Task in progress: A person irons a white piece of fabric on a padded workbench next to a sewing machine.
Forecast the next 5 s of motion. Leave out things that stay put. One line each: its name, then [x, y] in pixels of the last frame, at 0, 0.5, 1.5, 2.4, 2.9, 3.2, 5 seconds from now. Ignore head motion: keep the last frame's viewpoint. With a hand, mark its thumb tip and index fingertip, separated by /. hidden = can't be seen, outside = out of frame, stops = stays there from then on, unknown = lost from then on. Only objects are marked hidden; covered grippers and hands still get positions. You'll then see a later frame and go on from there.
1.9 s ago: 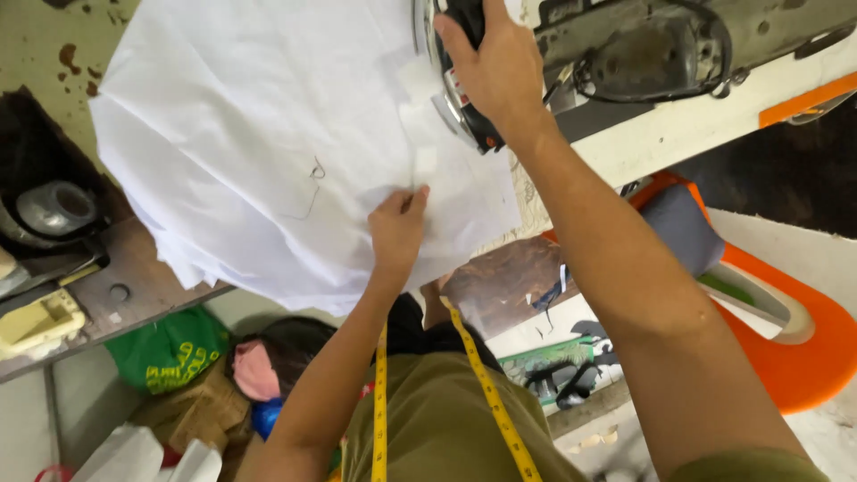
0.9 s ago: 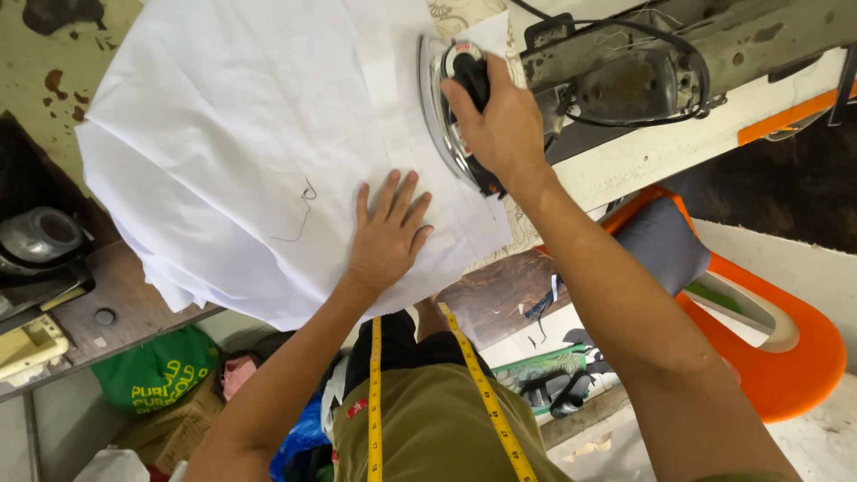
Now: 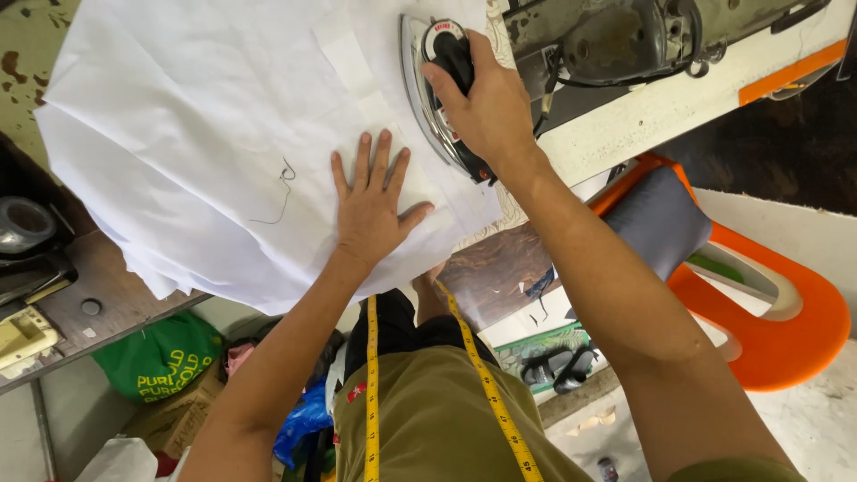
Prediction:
chrome clothes iron with black handle: [449, 96] [472, 150] [492, 222] [465, 197] [481, 168] [450, 191] [446, 217]
left hand: [435, 203]/[408, 148] [434, 208]/[409, 148] [425, 198]/[407, 147] [357, 33]/outside outside [534, 43]/[546, 18] [354, 8]/[319, 38]
right hand: [430, 68]/[463, 37] [455, 134]/[490, 104] [486, 240]/[502, 196] [457, 227]/[464, 178] [447, 201]/[457, 161] [410, 219]/[417, 178] [441, 237]/[452, 194]

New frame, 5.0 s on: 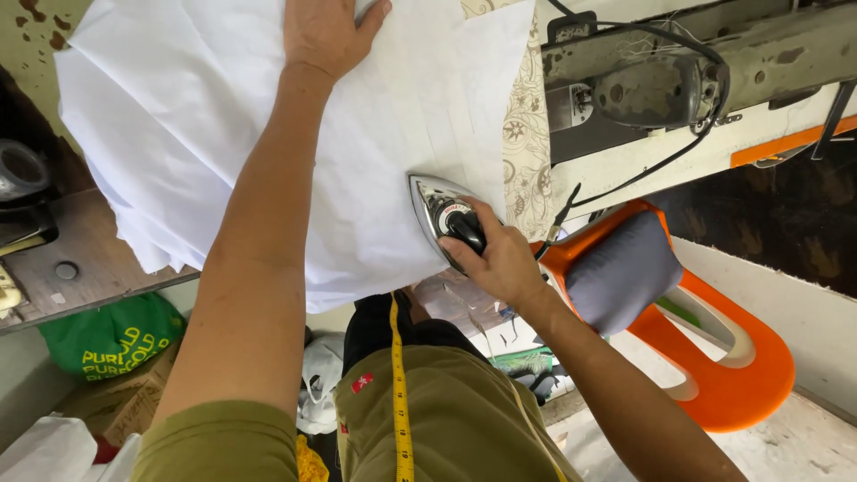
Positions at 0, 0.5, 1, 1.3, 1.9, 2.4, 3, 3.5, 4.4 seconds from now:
chrome clothes iron with black handle: [453, 222] [458, 222] [456, 210] [452, 194] [434, 157] [426, 120] [401, 24] [393, 13] [389, 17]
right hand: [446, 241]/[460, 201] [451, 236]/[471, 197] [447, 216]/[474, 182] [442, 196]/[469, 166] [423, 145]/[453, 121] [410, 103]/[438, 87] outside outside outside

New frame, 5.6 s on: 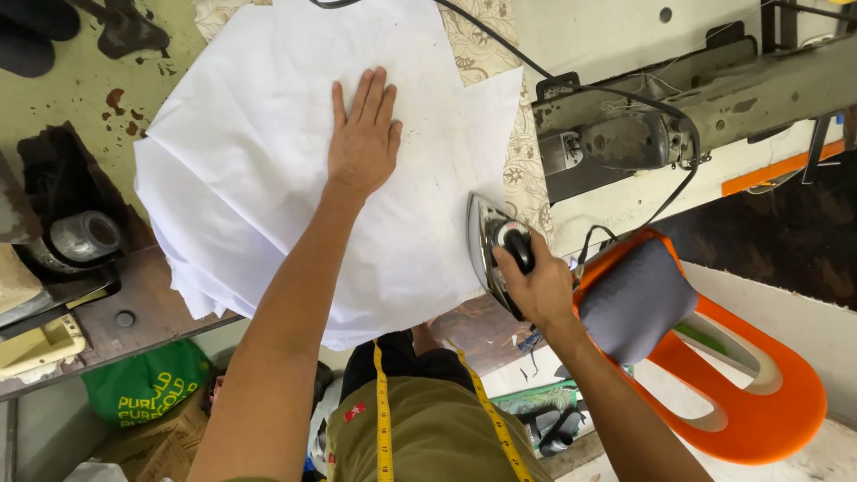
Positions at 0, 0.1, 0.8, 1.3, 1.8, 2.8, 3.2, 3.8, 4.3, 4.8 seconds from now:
chrome clothes iron with black handle: [503, 252] [501, 234] [506, 247] [529, 297] [664, 337] [544, 292] [569, 331] [511, 254] [474, 153] [462, 98]
left hand: [399, 121]/[391, 85] [397, 120]/[390, 84] [406, 123]/[394, 88] [407, 123]/[392, 87] [433, 204]/[428, 174] [531, 184]/[535, 170] [523, 191]/[524, 170] [431, 212]/[429, 187] [405, 135]/[400, 105] [404, 131]/[396, 103]
right hand: [500, 251]/[522, 233] [496, 230]/[512, 216] [498, 245]/[521, 222] [523, 301]/[541, 276] [767, 361]/[716, 369] [544, 307]/[563, 294] [558, 345]/[579, 326] [497, 252]/[521, 226] [454, 134]/[486, 119] [440, 56]/[473, 77]

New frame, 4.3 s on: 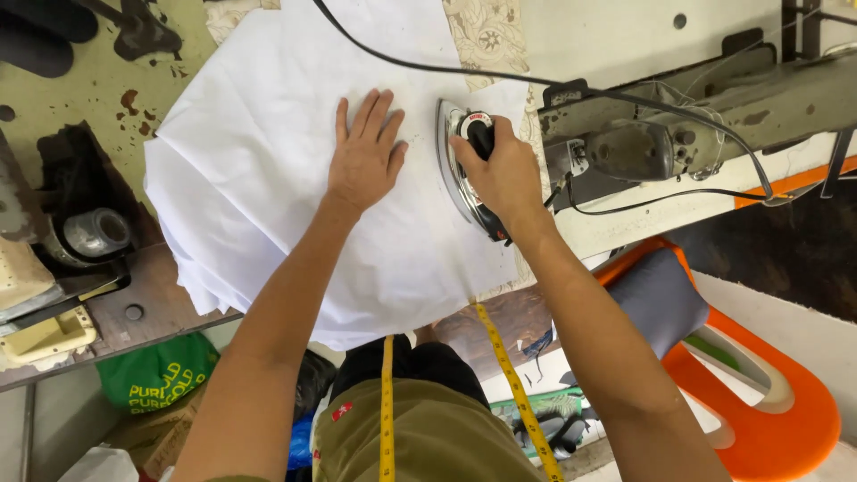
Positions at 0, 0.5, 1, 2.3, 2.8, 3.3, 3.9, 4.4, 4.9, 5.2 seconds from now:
chrome clothes iron with black handle: [473, 163] [460, 109] [454, 87] [451, 80] [453, 79] [467, 178] [436, 160] [430, 142] [434, 147] [437, 153]
left hand: [406, 143]/[401, 113] [403, 139]/[397, 111] [401, 137]/[394, 111] [413, 153]/[410, 134] [412, 152]/[407, 145] [386, 96]/[386, 78] [378, 94]/[383, 77] [376, 91]/[379, 74] [378, 91]/[379, 75] [367, 104]/[382, 81]
right hand: [452, 144]/[486, 129] [439, 67]/[472, 87] [432, 40]/[468, 63] [430, 35]/[468, 59] [431, 35]/[467, 58] [448, 158]/[466, 153] [413, 140]/[447, 146] [407, 114]/[440, 123] [410, 123]/[443, 130] [414, 131]/[447, 137]

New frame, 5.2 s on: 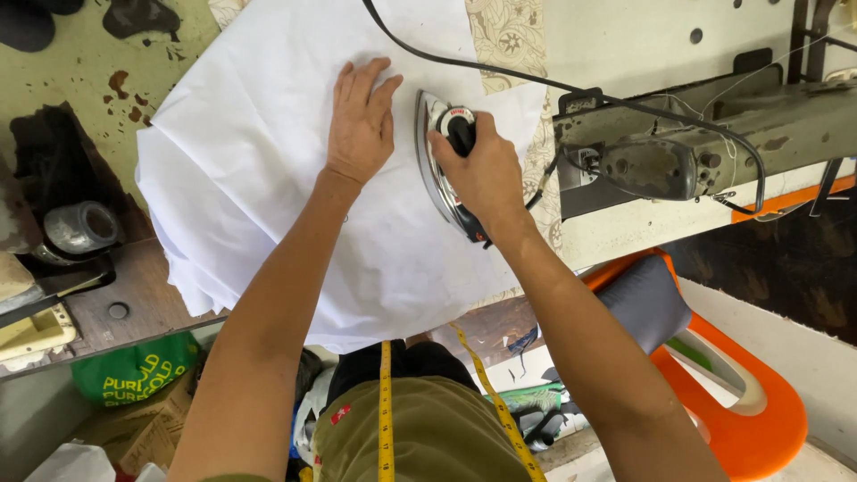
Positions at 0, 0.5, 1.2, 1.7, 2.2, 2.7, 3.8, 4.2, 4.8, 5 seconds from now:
chrome clothes iron with black handle: [455, 161] [458, 170] [491, 239] [574, 294] [566, 308] [577, 350] [480, 257] [447, 162] [427, 99] [433, 115]
left hand: [381, 102]/[399, 80] [395, 112]/[410, 97] [407, 142]/[412, 128] [411, 127]/[406, 108] [426, 135]/[419, 111] [419, 136]/[415, 112] [398, 116]/[400, 88] [382, 106]/[380, 74] [371, 111]/[366, 79] [379, 123]/[366, 87]
right hand: [434, 137]/[465, 143] [440, 150]/[468, 154] [477, 235]/[509, 216] [581, 296]/[597, 274] [567, 324]/[587, 309] [572, 362]/[593, 343] [466, 251]/[490, 222] [427, 137]/[457, 144] [400, 54]/[432, 77] [410, 73]/[436, 86]

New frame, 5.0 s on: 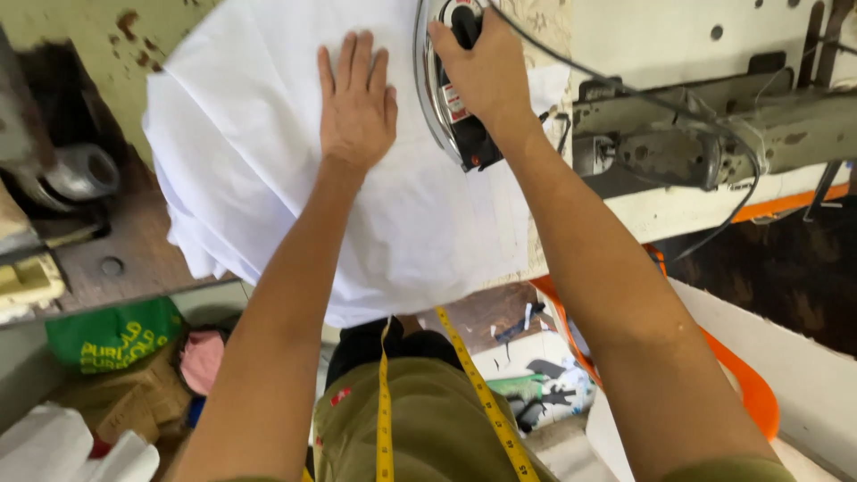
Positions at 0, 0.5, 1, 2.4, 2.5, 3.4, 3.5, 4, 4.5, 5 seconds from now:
chrome clothes iron with black handle: [455, 78] [488, 261] [486, 260] [490, 240] [490, 230] [532, 274] [544, 290] [534, 285] [528, 256] [513, 150]
left hand: [394, 85]/[383, 46] [411, 91]/[390, 45] [412, 92]/[389, 48] [454, 125]/[447, 80] [452, 119]/[442, 72] [444, 108]/[433, 68] [443, 109]/[434, 74] [445, 199]/[439, 165] stops
right hand: [437, 28]/[461, 47] [478, 257]/[508, 237] [474, 261]/[504, 237] [479, 257]/[492, 221] [478, 250]/[496, 215] [522, 266]/[546, 252] [536, 280]/[559, 272] [522, 274]/[551, 259] [511, 243]/[540, 231] [489, 122]/[526, 122]

